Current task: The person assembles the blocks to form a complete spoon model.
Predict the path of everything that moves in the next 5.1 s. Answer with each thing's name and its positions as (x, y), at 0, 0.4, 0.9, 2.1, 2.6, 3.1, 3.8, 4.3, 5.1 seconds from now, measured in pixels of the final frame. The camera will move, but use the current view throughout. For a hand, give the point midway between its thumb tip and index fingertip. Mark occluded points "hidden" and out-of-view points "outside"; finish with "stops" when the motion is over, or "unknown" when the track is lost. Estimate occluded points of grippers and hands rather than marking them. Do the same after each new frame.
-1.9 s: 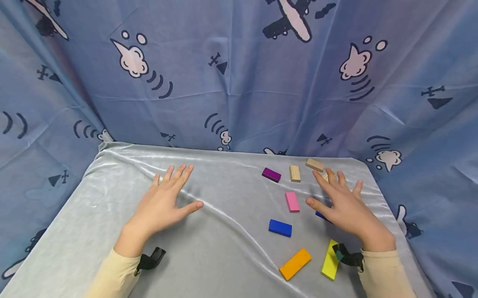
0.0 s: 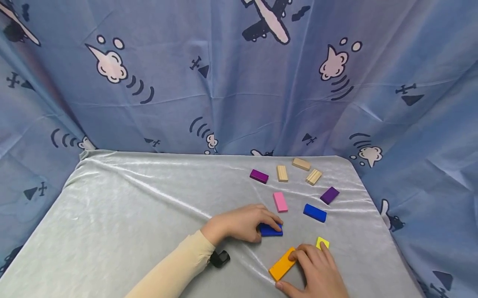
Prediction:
blue block: (272, 230) (272, 232) (264, 229) (231, 257) stops
orange block: (284, 264) (283, 264) (284, 264) (283, 262) (282, 262) (280, 252) (241, 220) (234, 223) (232, 224)
left hand: (278, 232) (278, 232) (271, 231) (240, 263) (239, 263) (237, 261) stops
right hand: (289, 270) (288, 271) (288, 271) (287, 270) (287, 268) (283, 257) (248, 227) (241, 228) (239, 231)

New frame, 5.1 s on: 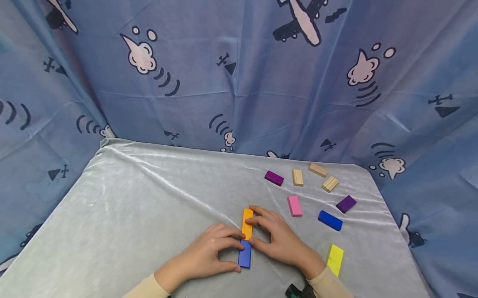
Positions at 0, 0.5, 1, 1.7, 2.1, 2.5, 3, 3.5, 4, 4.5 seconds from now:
pink block: (295, 206) (295, 206) (295, 206) (295, 206) (294, 206) (288, 205) (270, 228) (249, 273) (245, 281) (244, 282)
right hand: (254, 231) (269, 222) (295, 210) (304, 209) (302, 212) (297, 209) (280, 235) (260, 280) (255, 289) (254, 290)

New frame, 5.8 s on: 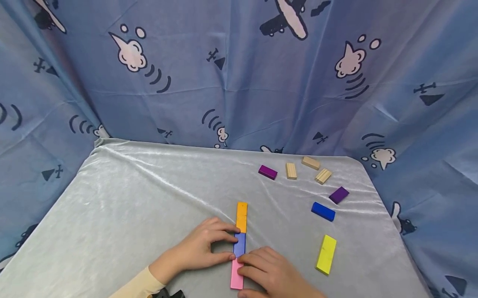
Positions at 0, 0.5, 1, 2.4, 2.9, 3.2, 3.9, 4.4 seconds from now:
magenta-purple block: (268, 172) (268, 172) (268, 172) (268, 172) (269, 172) (266, 173) (254, 175) (245, 192)
right hand: (246, 282) (256, 263) (265, 210) (279, 173) (279, 175) (278, 175) (266, 177) (259, 192)

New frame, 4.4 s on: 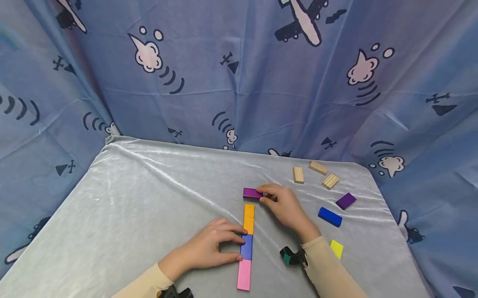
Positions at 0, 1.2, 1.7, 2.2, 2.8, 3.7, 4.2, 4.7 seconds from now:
yellow block: (336, 250) (336, 250) (336, 250) (336, 250) (336, 250) (341, 260) (335, 254) (333, 251)
right hand: (266, 194) (263, 201) (263, 201) (264, 198) (285, 211) (337, 252) (336, 255) (333, 250)

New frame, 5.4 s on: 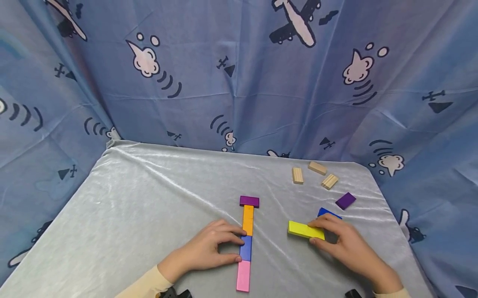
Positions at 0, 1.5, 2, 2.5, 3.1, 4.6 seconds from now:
yellow block: (306, 231) (255, 192) (250, 192) stops
right hand: (314, 232) (264, 191) (260, 192) (261, 191) (261, 193) (291, 174)

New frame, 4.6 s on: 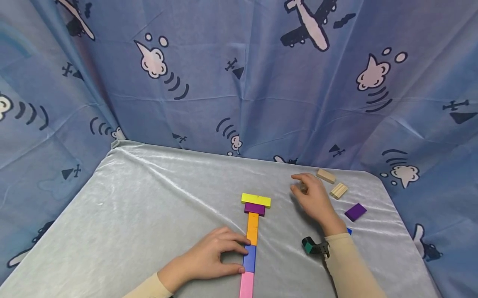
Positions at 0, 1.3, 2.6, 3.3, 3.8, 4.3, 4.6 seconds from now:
plain wooden block: (303, 186) (303, 185) (276, 187) (273, 189) stops
right hand: (299, 181) (309, 183) (281, 188) stops

